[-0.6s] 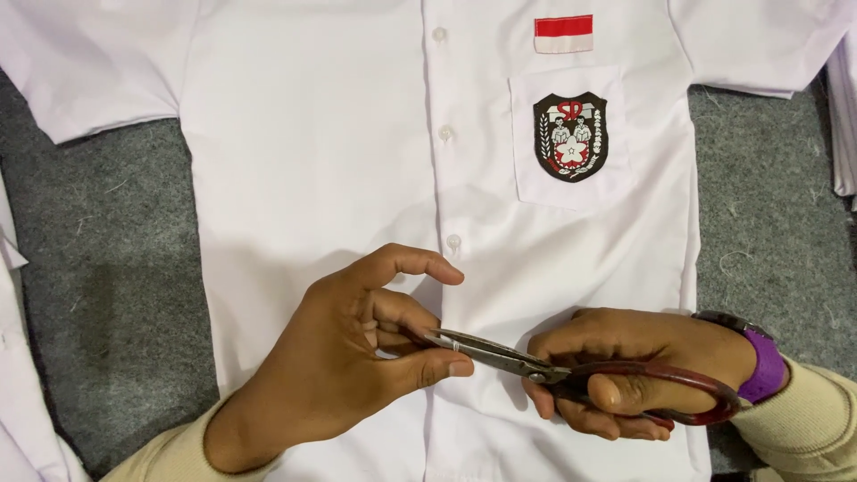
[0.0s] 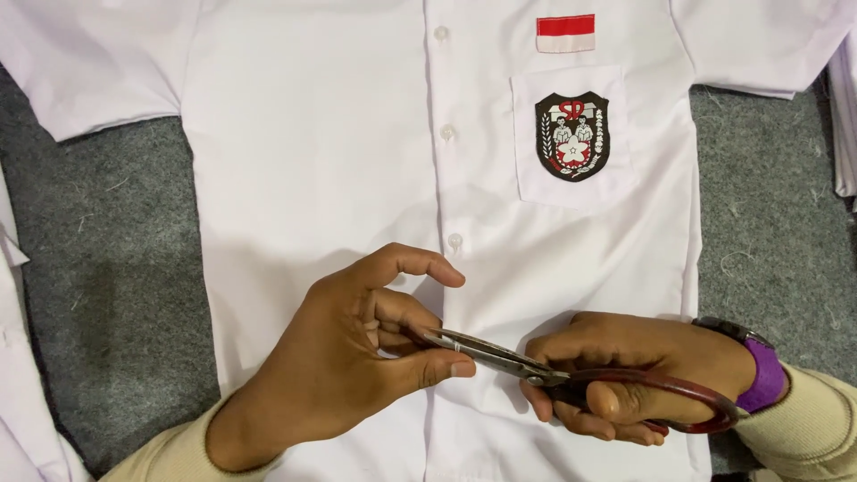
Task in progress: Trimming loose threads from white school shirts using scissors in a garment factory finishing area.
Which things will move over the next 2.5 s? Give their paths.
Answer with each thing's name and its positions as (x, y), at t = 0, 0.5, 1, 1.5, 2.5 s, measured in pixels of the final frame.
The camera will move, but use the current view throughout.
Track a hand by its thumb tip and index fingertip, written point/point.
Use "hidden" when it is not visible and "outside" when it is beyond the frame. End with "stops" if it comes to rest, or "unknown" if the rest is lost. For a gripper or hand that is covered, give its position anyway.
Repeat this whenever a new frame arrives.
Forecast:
red-handled metal scissors: (562, 380) (563, 384) (563, 386) (564, 391) (590, 353)
left hand: (471, 372)/(459, 291) (472, 374)/(458, 294) (475, 376)/(471, 335) (477, 386)/(467, 322) (459, 373)/(458, 358)
right hand: (597, 403)/(546, 424) (590, 414)/(546, 425) (608, 413)/(545, 427) (602, 409)/(546, 440) (579, 378)/(558, 317)

